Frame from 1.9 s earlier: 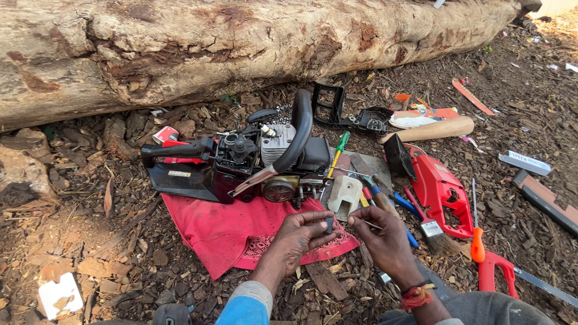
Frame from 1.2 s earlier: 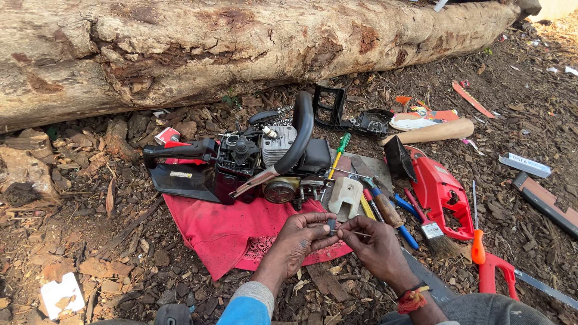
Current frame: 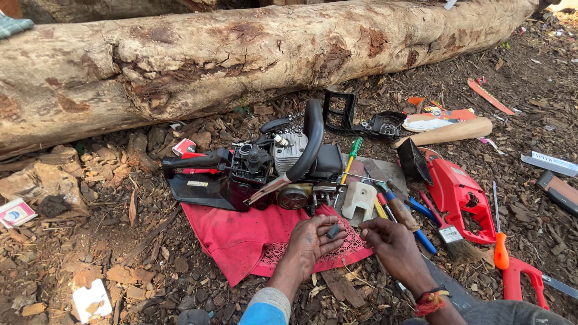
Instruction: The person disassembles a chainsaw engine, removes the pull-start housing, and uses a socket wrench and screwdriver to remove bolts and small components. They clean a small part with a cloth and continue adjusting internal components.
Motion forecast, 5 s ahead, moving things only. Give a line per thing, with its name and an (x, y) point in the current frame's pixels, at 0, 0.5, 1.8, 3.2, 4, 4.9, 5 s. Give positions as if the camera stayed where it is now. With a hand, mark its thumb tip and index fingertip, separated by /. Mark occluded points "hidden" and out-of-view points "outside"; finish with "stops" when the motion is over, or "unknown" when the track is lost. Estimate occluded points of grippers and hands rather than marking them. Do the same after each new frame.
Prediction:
small dark plastic part: (333, 232) hidden (347, 224) hidden hidden hidden hidden
left hand: (323, 217)/(335, 220) (339, 234)/(343, 230) (277, 164)/(275, 170) (303, 173)/(294, 182) (254, 173)/(244, 150) (264, 154)/(265, 151) (286, 154)/(284, 159)
right hand: (362, 233)/(360, 230) (342, 249)/(348, 243) (355, 224)/(349, 221) (329, 207)/(326, 224) stops

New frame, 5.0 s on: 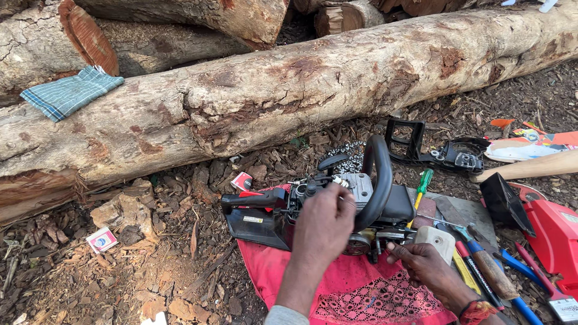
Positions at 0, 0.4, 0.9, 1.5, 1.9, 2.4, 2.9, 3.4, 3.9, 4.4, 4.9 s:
black chainsaw body: (336, 204) (330, 203) (329, 202) (313, 202) (346, 265) (308, 241) (308, 236) (298, 237) stops
small dark plastic part: hidden hidden hidden hidden hidden (451, 250) (433, 226) (414, 223) (394, 234) (393, 233) (379, 234)
left hand: (347, 195)/(344, 200) (380, 208)/(367, 225) (388, 215)/(371, 225) (409, 171)/(381, 196) (375, 168)/(363, 208) (296, 157)/(300, 186) (296, 163)/(286, 165) (352, 231)/(350, 218) (375, 235)/(375, 227) (352, 240)/(350, 235) (363, 247)/(358, 245)
right hand: (391, 246)/(391, 266) (391, 245)/(392, 266) (395, 243)/(385, 258) (402, 253)/(405, 270) (426, 254)/(444, 280) (439, 232)/(430, 232) (439, 230)/(423, 219) (433, 225)/(409, 219) (411, 234)/(401, 231) (407, 236)/(398, 225) (391, 240)/(390, 232)

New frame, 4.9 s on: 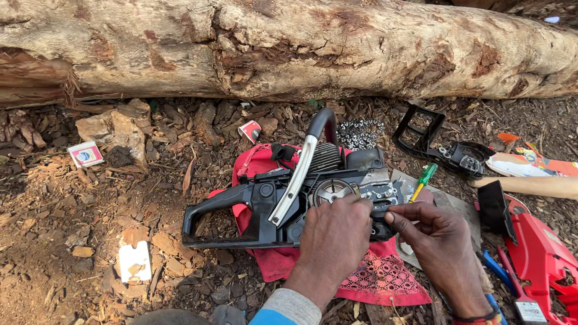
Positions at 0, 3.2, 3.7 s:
left hand: (366, 220)/(361, 217) (74, 158)/(88, 150) (394, 255)/(411, 263)
right hand: (390, 220)/(390, 213) (442, 293)/(452, 297) (437, 287)/(450, 284)

